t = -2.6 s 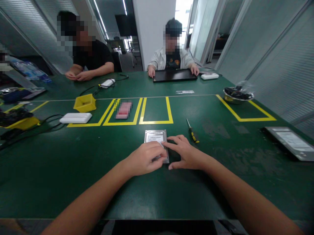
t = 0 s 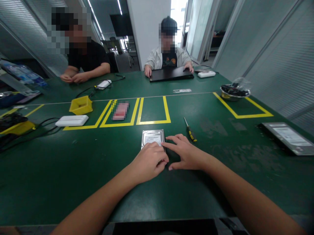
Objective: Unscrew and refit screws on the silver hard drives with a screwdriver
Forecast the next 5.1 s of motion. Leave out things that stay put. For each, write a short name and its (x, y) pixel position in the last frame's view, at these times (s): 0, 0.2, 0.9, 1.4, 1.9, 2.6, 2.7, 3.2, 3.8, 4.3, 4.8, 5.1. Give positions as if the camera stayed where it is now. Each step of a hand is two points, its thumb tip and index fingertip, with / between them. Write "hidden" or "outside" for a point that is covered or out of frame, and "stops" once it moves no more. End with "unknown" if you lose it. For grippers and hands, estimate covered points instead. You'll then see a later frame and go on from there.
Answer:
black and yellow screwdriver: (189, 131) (189, 131) (189, 131) (189, 131) (189, 131) (189, 131) (189, 131) (189, 131) (187, 131) (187, 121) (182, 140) (175, 145)
left hand: (166, 162)/(167, 164) (165, 162)/(167, 165) (165, 162)/(165, 164) (166, 163)/(166, 164) (164, 162)/(166, 164) (165, 162)/(165, 164) (165, 162)/(165, 164) (162, 163)/(163, 163) (161, 162)/(162, 163) (157, 164)/(159, 164) stops
right hand: (170, 169)/(162, 144) (170, 169)/(162, 144) (170, 169)/(162, 144) (170, 169)/(162, 144) (170, 168)/(162, 144) (170, 168)/(162, 144) (170, 168)/(162, 144) (172, 162)/(165, 140) (187, 136)/(189, 131) (194, 120)/(196, 120) (193, 128)/(189, 128) (183, 136)/(180, 135)

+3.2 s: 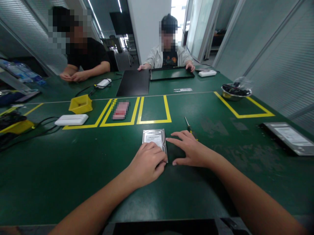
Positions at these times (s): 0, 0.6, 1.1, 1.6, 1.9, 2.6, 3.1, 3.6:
black and yellow screwdriver: (190, 129) (189, 131) (190, 120) (184, 140) (177, 145) stops
left hand: (164, 163)/(165, 163) (163, 163)/(164, 163) (158, 164)/(160, 164) stops
right hand: (174, 162)/(167, 140) (189, 135)/(191, 131) (197, 120)/(199, 119) (197, 128)/(192, 128) (186, 136)/(182, 134) (184, 138)/(181, 136) stops

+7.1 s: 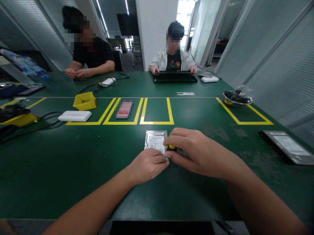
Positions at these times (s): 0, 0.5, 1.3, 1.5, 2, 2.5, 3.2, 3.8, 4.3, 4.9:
right hand: (169, 153)/(166, 152) (172, 149)/(177, 150) (173, 147)/(168, 143) (173, 147)/(165, 144) (174, 148)/(167, 149) (174, 150)/(173, 149) (176, 151)/(172, 148) (181, 150)/(168, 153) (177, 151)/(172, 152) (177, 149)/(170, 151)

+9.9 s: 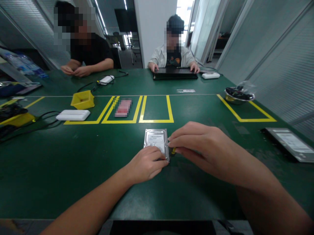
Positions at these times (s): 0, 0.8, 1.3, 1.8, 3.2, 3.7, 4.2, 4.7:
right hand: (178, 148)/(170, 153) (181, 145)/(171, 145) (178, 150)/(174, 147) (178, 152)/(172, 154) (179, 149)/(174, 149) (182, 147)/(173, 152) (182, 147)/(173, 146) (179, 149)/(174, 151)

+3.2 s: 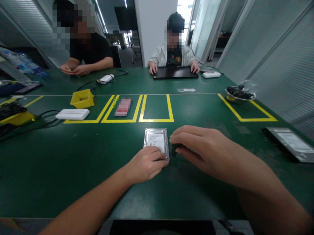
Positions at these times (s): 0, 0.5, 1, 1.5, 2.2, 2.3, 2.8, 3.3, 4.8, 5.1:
black and yellow screwdriver: (174, 149) (174, 150) (175, 149) (174, 150) (176, 149) (175, 150) (173, 154) (170, 157) (174, 152) (173, 155)
right hand: (179, 149)/(173, 149) (182, 148)/(173, 153) (181, 147)/(172, 146) (178, 149)/(173, 151) (179, 148)/(174, 149) (181, 148)/(173, 148) (183, 151)/(172, 158) (177, 155)/(163, 158) (182, 152)/(171, 154) (182, 154)/(170, 159)

